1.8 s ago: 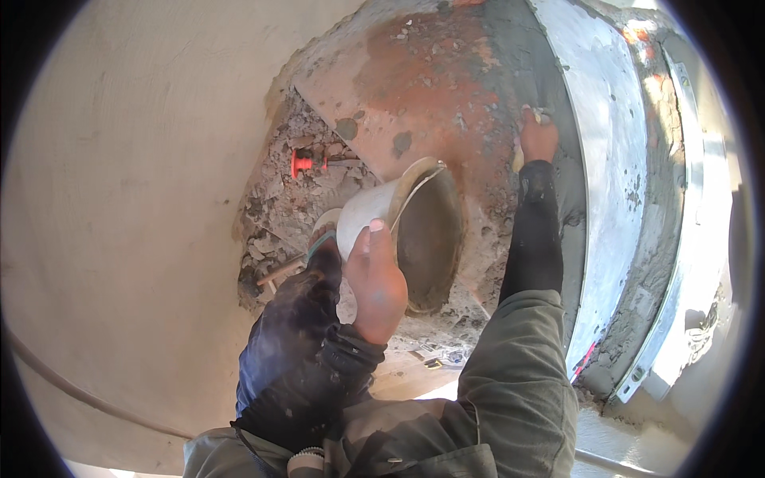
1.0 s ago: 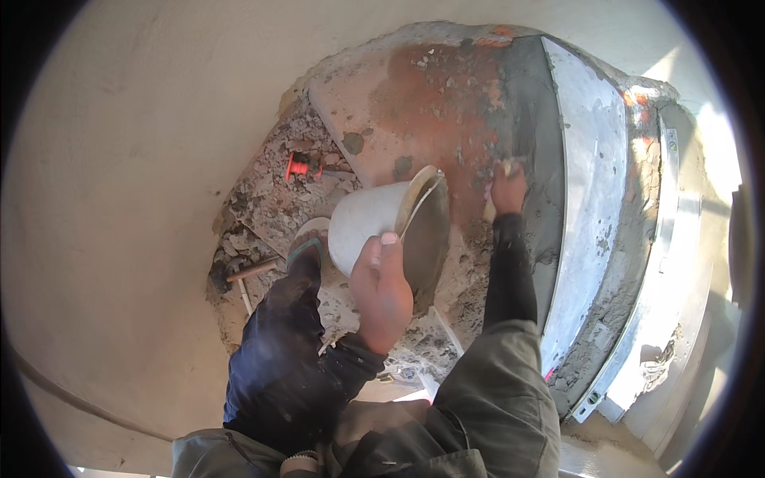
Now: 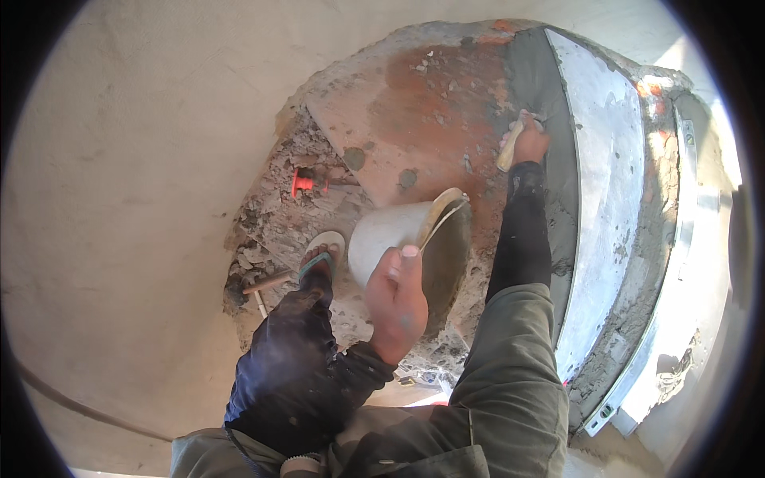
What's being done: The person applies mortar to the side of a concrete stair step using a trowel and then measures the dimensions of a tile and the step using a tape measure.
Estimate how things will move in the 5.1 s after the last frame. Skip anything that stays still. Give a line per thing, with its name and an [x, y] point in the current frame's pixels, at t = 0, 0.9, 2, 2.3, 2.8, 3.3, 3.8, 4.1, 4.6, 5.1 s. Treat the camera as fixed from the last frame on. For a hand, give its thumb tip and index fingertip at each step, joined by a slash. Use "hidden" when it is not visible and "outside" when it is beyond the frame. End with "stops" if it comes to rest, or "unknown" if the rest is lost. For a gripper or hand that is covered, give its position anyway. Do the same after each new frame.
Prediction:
white mortar bucket: [414, 253] [415, 230] [434, 275] [445, 298] [436, 310] [404, 268] [406, 227] [404, 201] [433, 228] [442, 278]
wooden-handled trowel: [530, 118] [538, 146] [513, 257] [526, 192] [530, 290] [535, 152] [523, 97] [528, 95] [532, 100] [535, 198]
left hand: [410, 246]/[411, 276] [430, 241]/[421, 277] [407, 278]/[414, 274] [411, 296]/[421, 280] [389, 299]/[409, 286] [391, 280]/[391, 304] [415, 241]/[410, 272] [410, 216]/[402, 249] [444, 238]/[435, 267] [424, 285]/[416, 308]
right hand: [524, 111]/[519, 115] [525, 145]/[533, 152] [507, 258]/[508, 261] [513, 191]/[518, 196] [520, 284]/[517, 286] [518, 152]/[526, 160] [510, 100]/[519, 108] [515, 93]/[526, 103] [521, 89]/[519, 95] [527, 193]/[524, 196]

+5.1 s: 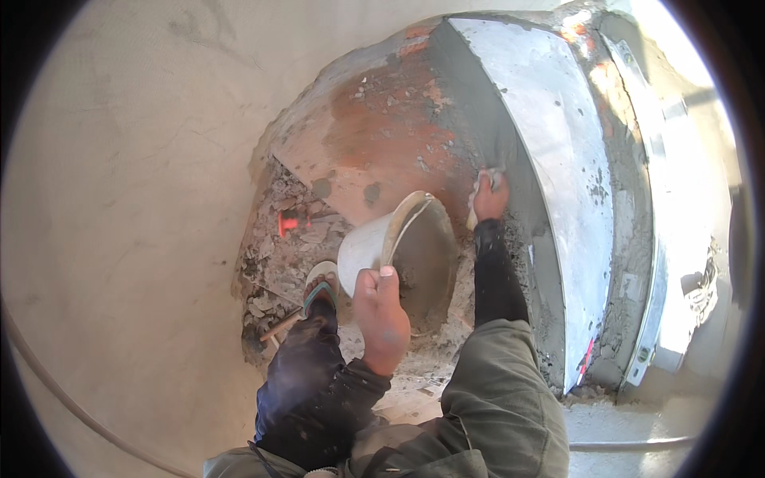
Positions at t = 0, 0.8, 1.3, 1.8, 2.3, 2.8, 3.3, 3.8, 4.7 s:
white mortar bucket: [400, 257] [451, 418] [445, 465] outside outside [449, 357] [370, 230] [358, 246] [354, 287]
wooden-handled trowel: [493, 174] [426, 414] [454, 442] [483, 429] outside [467, 447] [599, 180] [474, 53] [545, 64]
left hand: [385, 267]/[387, 290] [453, 415]/[421, 416] [452, 461]/[429, 460] outside outside [360, 332]/[379, 344] [360, 205]/[347, 231] [394, 281]/[388, 275] [406, 313]/[402, 307]
right hand: [482, 172]/[482, 176] [421, 435]/[431, 421] [452, 453]/[460, 440] [462, 445]/[463, 442] outside [457, 466]/[449, 459] [575, 149]/[574, 148] [457, 35]/[454, 37] [531, 35]/[528, 38]

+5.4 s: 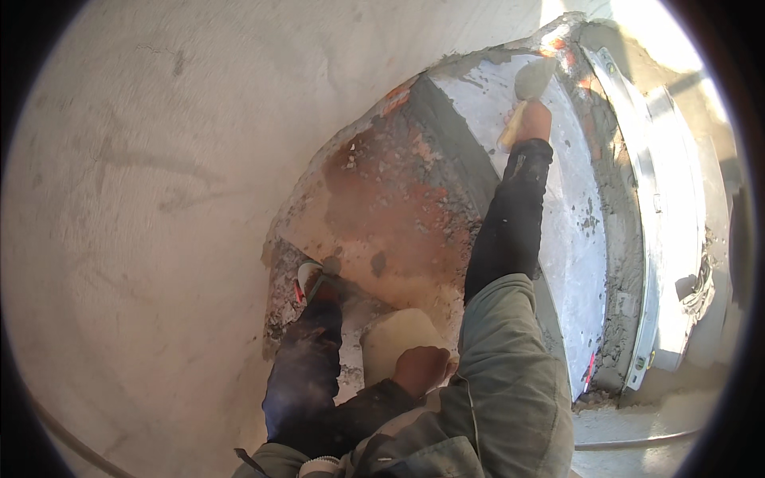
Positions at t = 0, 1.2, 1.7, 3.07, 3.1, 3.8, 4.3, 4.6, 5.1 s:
white mortar bucket: [402, 344] [434, 390] [495, 464] [494, 431] [490, 419] [416, 325] [417, 314] [411, 316] [410, 317]
wooden-handled trowel: [525, 99] [489, 420] [479, 452] [466, 458] [469, 459] [539, 101] [515, 88] [490, 71] [506, 71]
left hand: [453, 366]/[442, 366] [441, 372]/[408, 375] [510, 459]/[487, 457] [453, 436]/[452, 430] [435, 425]/[444, 416] [452, 345]/[434, 333] [447, 347]/[436, 334] stops
right hand: [528, 95]/[518, 96] [478, 440]/[481, 432] [466, 469]/[473, 457] [463, 475]/[460, 469] [468, 475]/[464, 468] [517, 79]/[523, 90] [521, 91]/[511, 91] [490, 70]/[480, 73] [510, 71]/[503, 74]

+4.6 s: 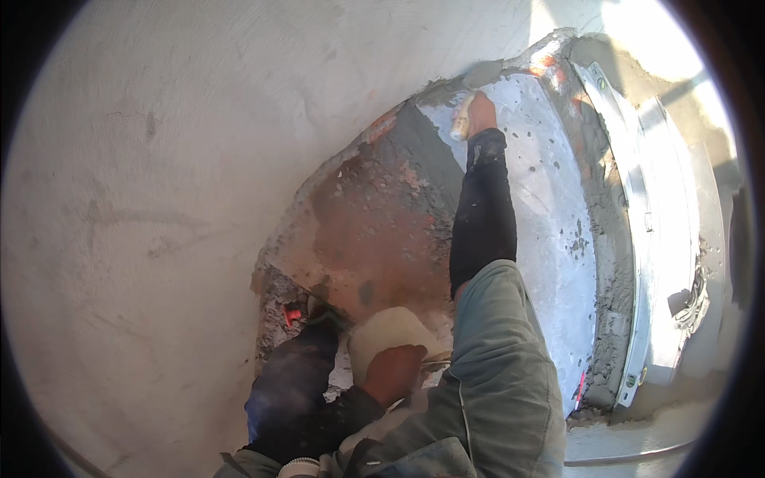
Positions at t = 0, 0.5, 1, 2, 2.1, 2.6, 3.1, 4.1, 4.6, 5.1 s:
white mortar bucket: [394, 344] [393, 345] [384, 348] outside outside outside outside [400, 455] [405, 445] [447, 457]
wooden-handled trowel: [473, 93] [490, 92] [393, 125] [479, 477] outside [489, 470] outside [522, 436] [545, 415] [479, 440]
left hand: [427, 374]/[419, 362] [428, 371]/[422, 360] [432, 369]/[423, 363] [528, 472]/[498, 473] outside outside outside [369, 453]/[367, 458] [379, 436]/[381, 442] [444, 458]/[424, 459]
right hand: [474, 92]/[464, 96] [494, 92]/[487, 95] [400, 117]/[387, 123] outside outside outside/[483, 476] outside [520, 445]/[523, 443] [548, 419]/[559, 408] [470, 453]/[476, 443]

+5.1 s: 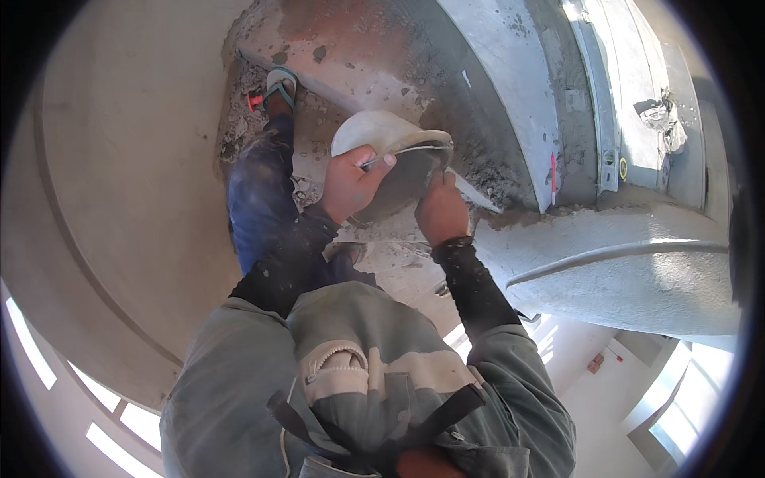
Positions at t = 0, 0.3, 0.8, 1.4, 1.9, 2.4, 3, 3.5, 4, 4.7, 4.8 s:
white mortar bucket: [390, 161] [375, 168] [400, 174] [317, 119] [322, 131] [314, 134] [337, 164] [357, 176] [322, 198] [300, 241] [293, 248]
wooden-handled trowel: [435, 179] [426, 194] [421, 229] [435, 216] [445, 131] [475, 142] [424, 234] [423, 244] [392, 274] [456, 151] [463, 151]
left hand: [385, 155]/[364, 169] [380, 169]/[360, 182] [422, 211]/[405, 208] [292, 89]/[296, 109] [310, 78]/[308, 100] [329, 87]/[329, 98] [393, 161]/[369, 176] [437, 246]/[411, 246] [318, 204]/[322, 216] [294, 218]/[297, 234] [287, 223]/[291, 238]
right hand: [426, 199]/[432, 185] [413, 222]/[415, 210] [412, 249]/[419, 242] [444, 217]/[443, 222] [436, 134]/[453, 129] [468, 143]/[480, 142] [415, 253]/[425, 243] [413, 261]/[417, 256] [400, 308]/[398, 304] [451, 158]/[462, 153] [457, 154]/[470, 151]

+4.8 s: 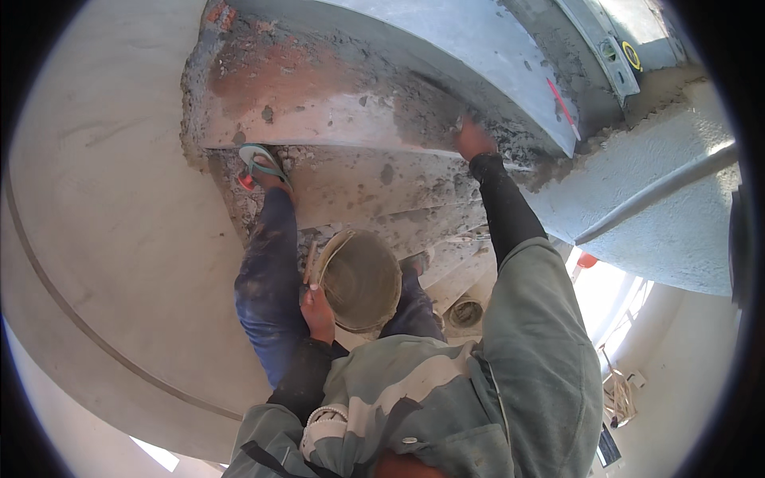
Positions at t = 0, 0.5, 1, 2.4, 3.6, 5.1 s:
white mortar bucket: [357, 281] [357, 287] [344, 243] [480, 356] hidden hidden
wooden-handled trowel: [459, 124] [499, 135] [494, 266] [464, 372] hidden hidden
left hand: [313, 284]/[325, 295] [319, 282]/[329, 292] [350, 266]/[352, 277] [313, 245]/[298, 224] [339, 349]/[284, 319] [400, 251]/[394, 228]
right hand: [454, 131]/[467, 120] [491, 135]/[505, 133] [479, 288]/[487, 286] [451, 370]/[450, 371] [499, 255]/[500, 254] [610, 34]/[621, 39]

